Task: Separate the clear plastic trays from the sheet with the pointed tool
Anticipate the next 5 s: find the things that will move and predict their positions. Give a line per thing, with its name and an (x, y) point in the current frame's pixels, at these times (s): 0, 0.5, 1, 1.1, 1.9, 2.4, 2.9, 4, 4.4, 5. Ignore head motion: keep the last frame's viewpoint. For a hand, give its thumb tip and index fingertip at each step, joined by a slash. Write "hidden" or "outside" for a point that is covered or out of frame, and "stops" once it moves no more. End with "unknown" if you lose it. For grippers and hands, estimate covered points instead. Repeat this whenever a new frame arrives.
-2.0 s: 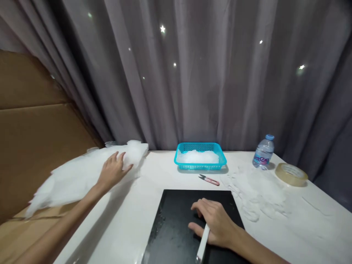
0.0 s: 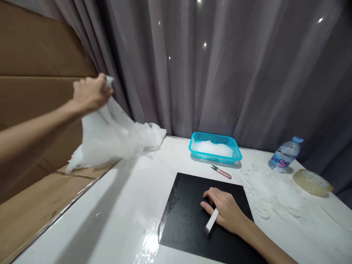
large translucent sheet of molded trays: (107, 125) (136, 123) (188, 212) (185, 213) (195, 214) (216, 215) stops
small clear plastic tray: hidden hidden hidden hidden hidden (194, 194) (199, 206) (202, 206) (200, 204) (201, 201)
white pointed tool: (212, 221) (213, 222) (214, 230) (218, 221) (246, 224) (304, 179) (227, 227) (232, 216) (227, 214) (226, 215)
left hand: (115, 89)/(100, 87) (161, 87)/(146, 81) (194, 162)/(192, 166) (170, 161)/(162, 159) unknown
right hand: (203, 202)/(206, 201) (206, 202)/(206, 199) (213, 200)/(209, 185) (215, 201)/(209, 184) (240, 192)/(228, 184) (267, 164)/(254, 169) (212, 203)/(212, 204) (212, 196)/(213, 203) stops

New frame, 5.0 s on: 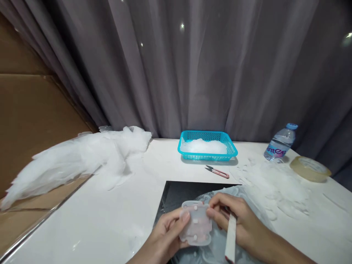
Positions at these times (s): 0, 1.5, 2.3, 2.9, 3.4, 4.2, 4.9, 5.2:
large translucent sheet of molded trays: (219, 235) (219, 235) (219, 235) (219, 235) (219, 235) (233, 232) (233, 226) (216, 237)
small clear plastic tray: (196, 223) (193, 231) (193, 235) (188, 241) (187, 239) hidden hidden hidden
white pointed tool: (231, 238) outside outside outside outside (272, 154) (243, 199) outside
left hand: (192, 210)/(205, 207) (201, 223)/(201, 222) (191, 248)/(204, 236) (198, 240)/(207, 233) (200, 242)/(204, 238) outside/(204, 244) (191, 222)/(182, 234) (169, 202)/(159, 203)
right hand: (208, 211)/(212, 219) (208, 222)/(209, 228) (211, 232)/(206, 228) (211, 235)/(208, 227) (212, 238)/(210, 231) (267, 158)/(270, 162) (243, 216)/(238, 200) outside/(229, 250)

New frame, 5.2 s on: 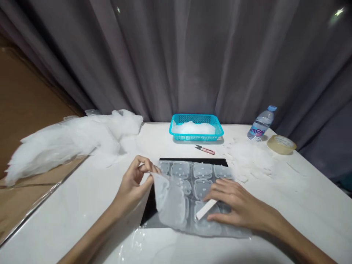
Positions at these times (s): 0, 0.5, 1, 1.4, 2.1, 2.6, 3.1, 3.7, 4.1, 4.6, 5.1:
large translucent sheet of molded trays: (195, 194) (188, 197) (188, 197) (184, 192) (191, 238) (184, 207) (184, 205) (184, 208) (184, 210) (185, 200) (187, 198)
white pointed tool: (206, 210) (211, 170) (213, 169) (225, 180) (329, 190) (224, 189) (219, 208) (216, 219) (215, 230) (219, 216) (221, 176)
left hand: (157, 172)/(148, 174) (142, 186)/(144, 196) (157, 202)/(151, 202) (157, 174)/(155, 170) (127, 176)/(137, 176) (154, 166)/(155, 171) (153, 168)/(153, 175) (153, 170)/(154, 176) (154, 174)/(156, 175) (153, 174)/(152, 170) (160, 154)/(153, 156)
right hand: (209, 217)/(205, 202) (210, 180)/(213, 165) (217, 169)/(214, 166) (216, 152)/(213, 149) (265, 164)/(260, 160) (228, 195)/(225, 179) (222, 210)/(221, 197) (221, 220)/(220, 204) (222, 227)/(224, 208) (220, 203)/(220, 192) (224, 174)/(225, 165)

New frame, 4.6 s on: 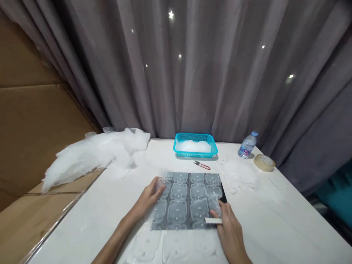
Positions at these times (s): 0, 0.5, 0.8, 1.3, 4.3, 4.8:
large translucent sheet of molded trays: (187, 209) (189, 208) (189, 206) (189, 206) (190, 197) (190, 199)
white pointed tool: (213, 221) (215, 187) (209, 175) hidden (214, 173) (214, 173)
left hand: (163, 186)/(161, 183) (168, 170)/(161, 171) (169, 171)/(164, 167) (175, 179)/(174, 177) (188, 243)/(183, 234) (189, 233)/(186, 232)
right hand: (215, 211)/(214, 203) (218, 187)/(219, 180) (215, 177)/(214, 174) unknown

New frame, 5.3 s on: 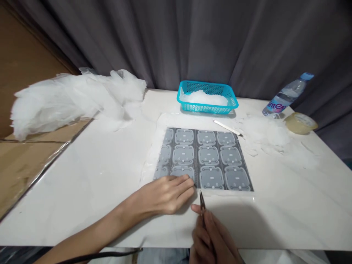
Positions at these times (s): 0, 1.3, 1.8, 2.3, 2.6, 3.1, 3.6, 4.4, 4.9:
pink thread snips: (203, 205) (199, 198) (198, 198) (198, 197) (197, 196) (198, 194) (196, 191) stops
left hand: (188, 190)/(188, 194) (190, 185)/(194, 188) stops
right hand: (208, 212)/(189, 207) (201, 195)/(194, 213) (202, 195)/(194, 210) (202, 194)/(195, 214) (202, 195)/(195, 209) (202, 192)/(197, 213) (202, 185)/(199, 209) (201, 185)/(197, 210) (201, 183)/(196, 206)

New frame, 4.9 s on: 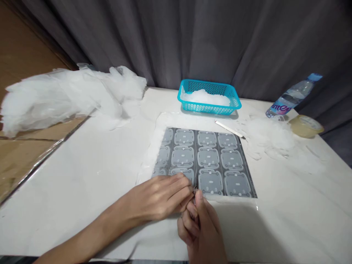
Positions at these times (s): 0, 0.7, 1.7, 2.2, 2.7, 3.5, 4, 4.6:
pink thread snips: (195, 197) (194, 194) (189, 185) (191, 189) (203, 187) (224, 185) (212, 188) (203, 187)
left hand: (188, 197)/(192, 194) (185, 192)/(190, 193) (179, 189)/(185, 189) (178, 187)/(183, 191) (176, 168)/(178, 171) (185, 175)/(187, 176) (176, 180)/(189, 180) (175, 182)/(187, 183)
right hand: (201, 190)/(195, 214) (198, 187)/(196, 211) (197, 176)/(190, 196) (198, 184)/(189, 202) unknown

